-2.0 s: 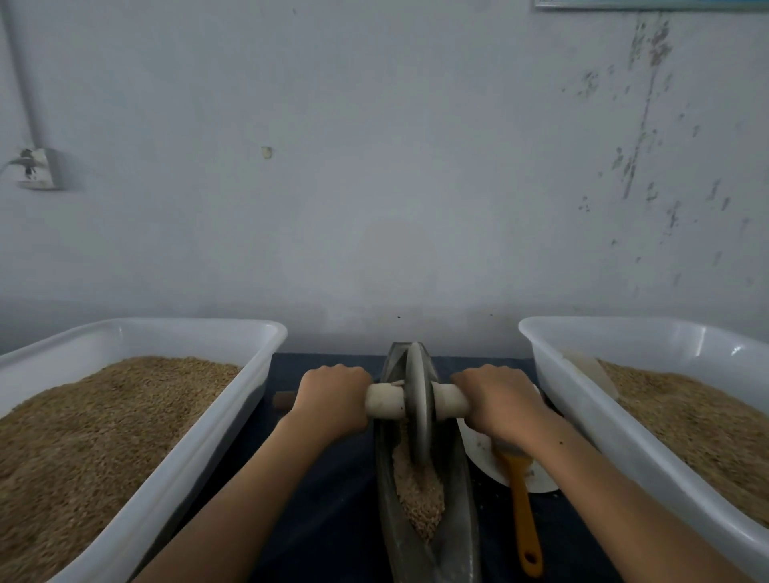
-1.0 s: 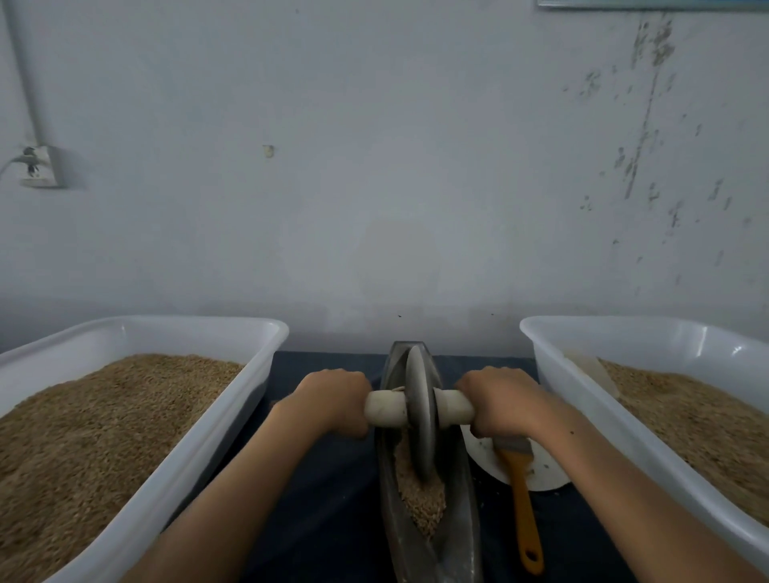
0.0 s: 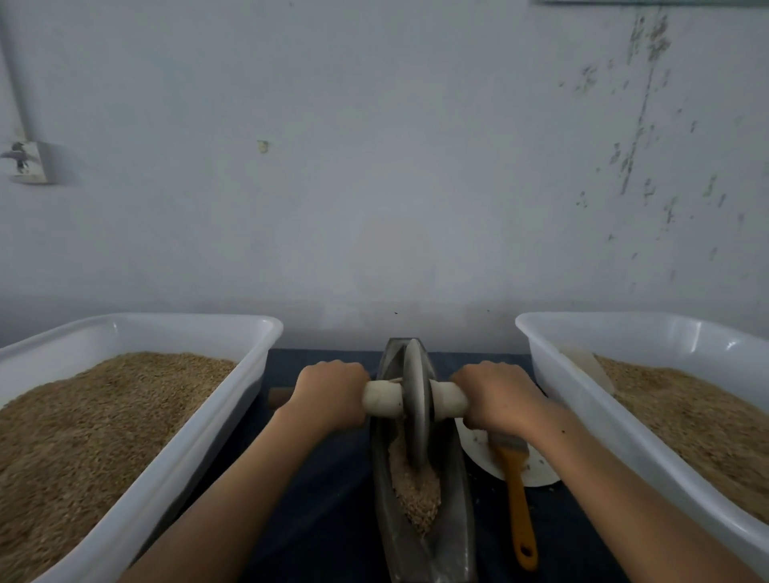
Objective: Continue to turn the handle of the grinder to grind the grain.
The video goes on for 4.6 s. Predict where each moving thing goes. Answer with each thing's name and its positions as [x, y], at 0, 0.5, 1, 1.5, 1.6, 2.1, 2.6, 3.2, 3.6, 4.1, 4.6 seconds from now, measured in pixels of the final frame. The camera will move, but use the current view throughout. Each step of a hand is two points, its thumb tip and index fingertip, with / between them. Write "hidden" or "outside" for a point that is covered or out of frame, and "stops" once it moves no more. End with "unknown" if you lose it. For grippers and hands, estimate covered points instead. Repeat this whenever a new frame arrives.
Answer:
metal grinding wheel with white-wrapped handles: [417, 400] [419, 416] [417, 403] [414, 391] [414, 393] [414, 392] [416, 417] [416, 413] [413, 392] [417, 401] [417, 412]
left hand: [361, 406]/[360, 387] [354, 442]/[356, 428] [358, 419]/[357, 400] [364, 390]/[363, 374] [363, 393]/[364, 375] [359, 394]/[359, 378] [352, 442]/[350, 435] [352, 440]/[349, 428] [363, 394]/[364, 379] [361, 412]/[361, 392] [353, 437]/[354, 418]
right hand: [463, 408]/[454, 394] [478, 446]/[468, 431] [470, 420]/[460, 402] [460, 395]/[453, 384] [463, 400]/[454, 387] [464, 397]/[455, 387] [478, 440]/[469, 425] [474, 436]/[464, 416] [460, 393]/[451, 384] [464, 413]/[456, 401] [471, 435]/[461, 417]

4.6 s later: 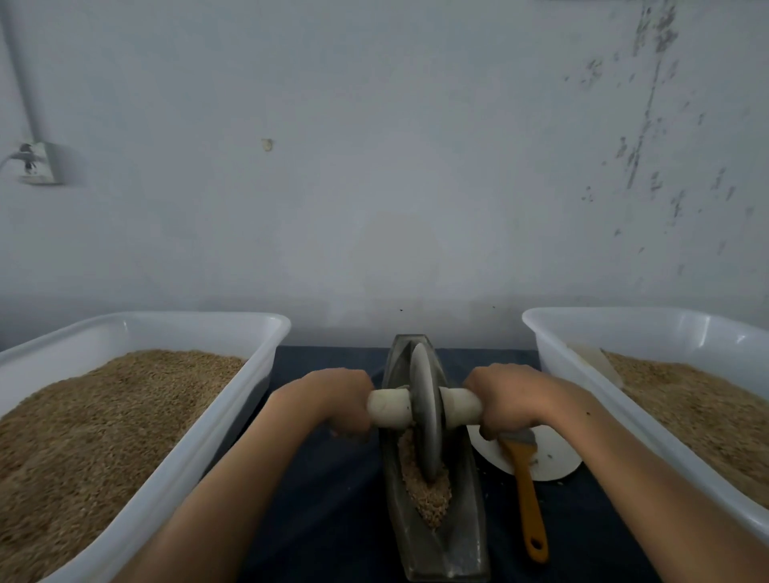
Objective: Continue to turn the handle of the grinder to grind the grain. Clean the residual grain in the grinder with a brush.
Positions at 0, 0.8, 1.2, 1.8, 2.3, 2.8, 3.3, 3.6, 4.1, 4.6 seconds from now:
metal grinding wheel with white-wrapped handles: [425, 408] [426, 404] [424, 392] [424, 391] [423, 390] [423, 410] [422, 393] [425, 406] [420, 404] [403, 385]
left hand: [362, 432]/[362, 413] [368, 421]/[366, 396] [371, 396]/[369, 377] [372, 393]/[373, 374] [372, 391]/[373, 374] [358, 439]/[360, 429] [369, 399]/[373, 378] [364, 427]/[370, 399] [370, 413]/[370, 405] [369, 435]/[371, 415]
right hand: [479, 430]/[468, 412] [478, 424]/[472, 411] [471, 404]/[459, 389] [467, 392]/[454, 385] [468, 395]/[459, 387] [481, 429]/[470, 413] [474, 406]/[460, 389] [478, 422]/[466, 405] [507, 451]/[485, 430] [546, 522]/[508, 482]

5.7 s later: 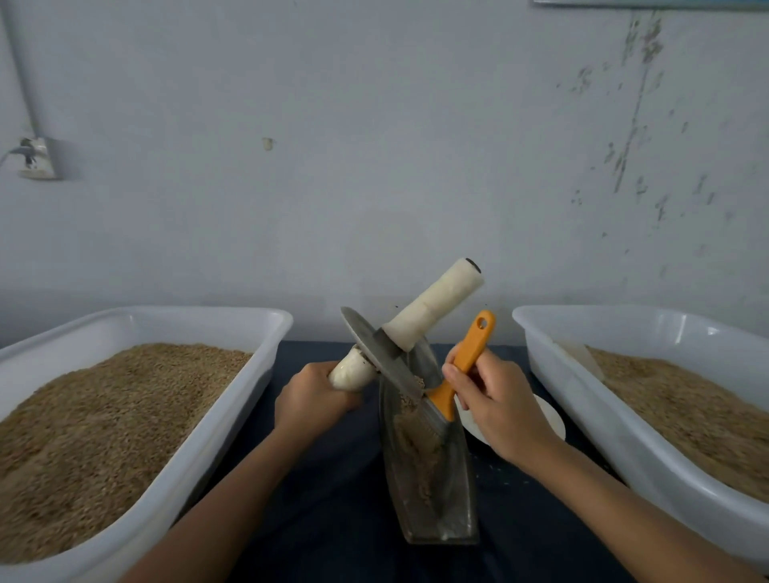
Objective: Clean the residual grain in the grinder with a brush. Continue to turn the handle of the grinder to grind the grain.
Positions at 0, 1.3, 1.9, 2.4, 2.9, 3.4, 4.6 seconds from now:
metal grinding wheel with white-wrapped handles: [382, 349] [367, 347] [365, 346] [363, 349] [364, 352] [367, 354] [420, 367]
brush with orange handle: [454, 375] [425, 351] [421, 353] [481, 331] [517, 341] [528, 428] [523, 461]
left hand: [361, 399]/[358, 381] [349, 398]/[346, 381] [348, 393]/[343, 377] [345, 390]/[339, 373] [344, 392]/[337, 371] [349, 389]/[343, 375] [375, 375]/[372, 373]
right hand: [445, 362]/[445, 380] [419, 346]/[420, 352] [415, 354]/[416, 364] [483, 318]/[479, 342] [517, 326]/[510, 344] [549, 462]/[511, 415] [457, 359]/[442, 344]

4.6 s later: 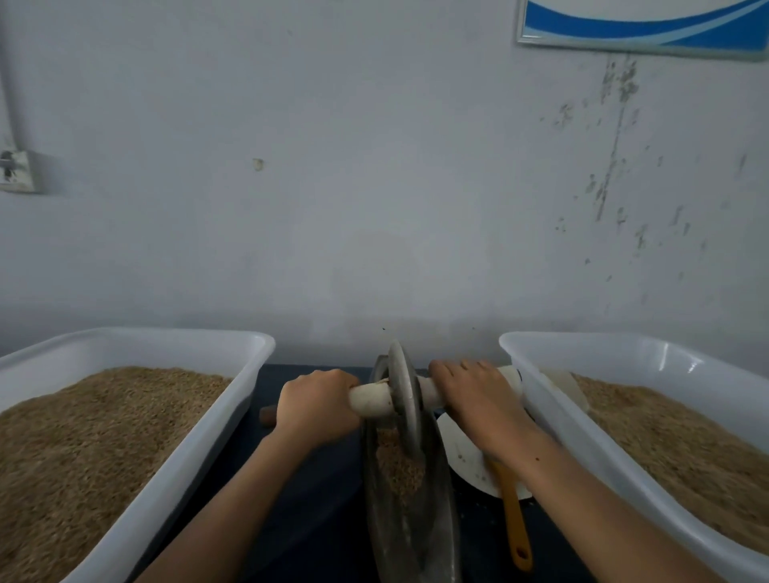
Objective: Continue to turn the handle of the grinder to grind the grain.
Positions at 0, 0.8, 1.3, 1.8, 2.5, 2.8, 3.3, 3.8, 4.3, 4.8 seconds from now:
metal grinding wheel with white-wrapped handles: [405, 397] [404, 415] [398, 407] [402, 412] [402, 417] [404, 411] [404, 407] [405, 422] [401, 420] [403, 407]
left hand: [358, 404]/[355, 402] [359, 425]/[358, 409] [358, 414]/[357, 403] [354, 418]/[353, 402] [350, 427]/[350, 404] [355, 409]/[355, 392] [357, 402]/[354, 388] [345, 441]/[345, 411] [344, 442]/[345, 415] [354, 402]/[354, 389]
right hand: [443, 388]/[428, 373] [440, 412]/[424, 395] [436, 400]/[429, 384] [439, 401]/[427, 388] [442, 416]/[428, 402] [444, 410]/[431, 394] [444, 404]/[434, 390] [452, 430]/[436, 415] [449, 424]/[421, 405] [448, 406]/[437, 395]

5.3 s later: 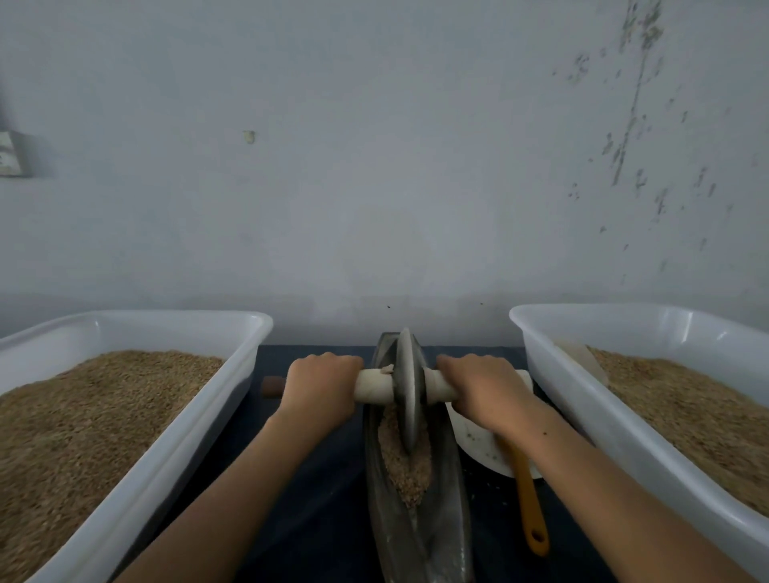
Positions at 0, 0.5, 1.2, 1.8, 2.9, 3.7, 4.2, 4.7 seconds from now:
metal grinding wheel with white-wrapped handles: [408, 386] [409, 401] [408, 398] [405, 404] [409, 387] [410, 398] [410, 382] [410, 392]
left hand: [356, 383]/[356, 367] [348, 423]/[349, 396] [350, 415]/[352, 389] [345, 433]/[352, 405] [358, 385]/[357, 369] [351, 415]/[353, 387] [360, 375]/[356, 362] [351, 396]/[351, 374]
right hand: [456, 386]/[444, 374] [461, 413]/[442, 395] [460, 404]/[438, 388] [461, 411]/[441, 394] [455, 389]/[441, 376] [461, 401]/[442, 388] [452, 382]/[445, 371] [455, 398]/[440, 384]

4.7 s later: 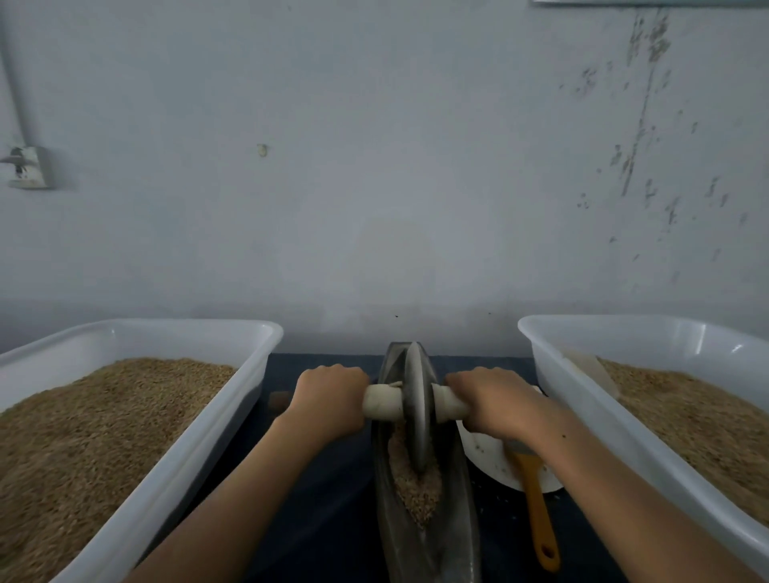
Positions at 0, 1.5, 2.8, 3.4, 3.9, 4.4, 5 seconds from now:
left hand: [360, 406]/[360, 384] [363, 389]/[361, 372] [358, 402]/[358, 383] [355, 424]/[354, 398] [352, 442]/[350, 413] [357, 400]/[357, 381] [360, 386]/[360, 373]
right hand: [463, 409]/[448, 395] [457, 390]/[447, 376] [461, 390]/[447, 382] [466, 411]/[448, 399] [469, 414]/[452, 403] [459, 390]/[446, 376] [458, 391]/[451, 380]

